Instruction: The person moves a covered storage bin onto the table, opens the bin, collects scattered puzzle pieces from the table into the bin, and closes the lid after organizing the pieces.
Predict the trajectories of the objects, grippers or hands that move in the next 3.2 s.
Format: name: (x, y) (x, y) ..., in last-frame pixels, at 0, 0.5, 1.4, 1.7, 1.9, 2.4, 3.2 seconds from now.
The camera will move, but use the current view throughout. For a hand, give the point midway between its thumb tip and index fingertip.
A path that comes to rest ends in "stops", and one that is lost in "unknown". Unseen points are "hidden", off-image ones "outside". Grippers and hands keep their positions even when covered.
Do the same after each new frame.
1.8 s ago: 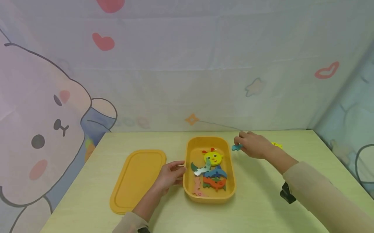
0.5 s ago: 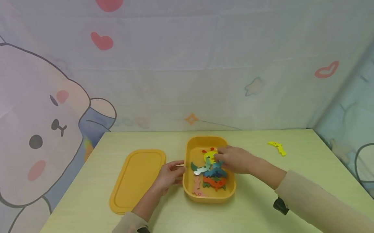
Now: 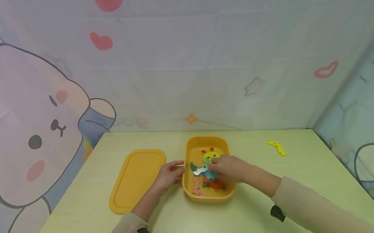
light blue puzzle piece: (211, 175) (209, 183) (213, 193) stops
right hand: (211, 172) (207, 179) (204, 178) (204, 175) (207, 168) (224, 149) (249, 142)

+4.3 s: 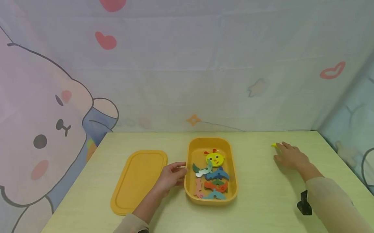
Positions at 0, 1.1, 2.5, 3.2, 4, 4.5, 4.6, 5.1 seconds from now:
yellow curved puzzle piece: hidden (274, 154) (271, 159) (267, 160) (260, 151) (252, 141) (250, 141) (237, 138)

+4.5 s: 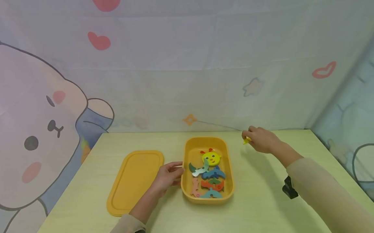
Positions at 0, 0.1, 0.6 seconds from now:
yellow curved puzzle piece: (247, 140) (245, 140) (233, 137)
right hand: (242, 141) (240, 140) (230, 138)

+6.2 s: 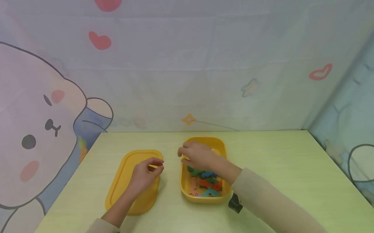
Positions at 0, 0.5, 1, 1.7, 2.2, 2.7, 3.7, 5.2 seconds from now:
yellow storage bin lid: (134, 181) (134, 181) (134, 181) (134, 181) (134, 181) (134, 181) (134, 181) (132, 171)
left hand: (164, 163) (149, 162) (136, 162) (123, 166) (120, 172) (120, 175) (117, 175) (113, 166)
right hand: (181, 157) (172, 159) (164, 162) (155, 169) (156, 180) (156, 181) (155, 172) (159, 161)

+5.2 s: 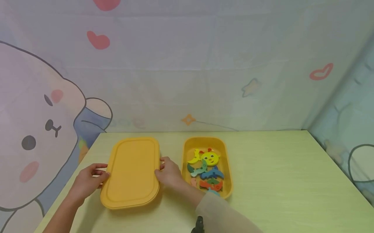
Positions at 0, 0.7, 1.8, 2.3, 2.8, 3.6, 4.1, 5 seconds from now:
yellow storage bin lid: (132, 172) (142, 165) (171, 162) (183, 159) (194, 158) (206, 162) (206, 165) (206, 166)
left hand: (113, 166) (122, 160) (150, 156) (161, 154) (171, 153) (181, 156) (182, 158) (182, 160)
right hand: (159, 161) (167, 156) (193, 154) (203, 151) (214, 151) (225, 156) (225, 159) (225, 161)

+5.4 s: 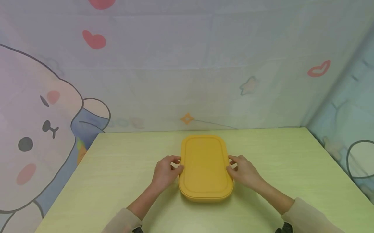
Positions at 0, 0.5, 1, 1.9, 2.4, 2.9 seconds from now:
left hand: (181, 159) (183, 166) (185, 172) (184, 170) (184, 160) (185, 151)
right hand: (224, 159) (222, 164) (221, 171) (221, 166) (220, 154) (218, 148)

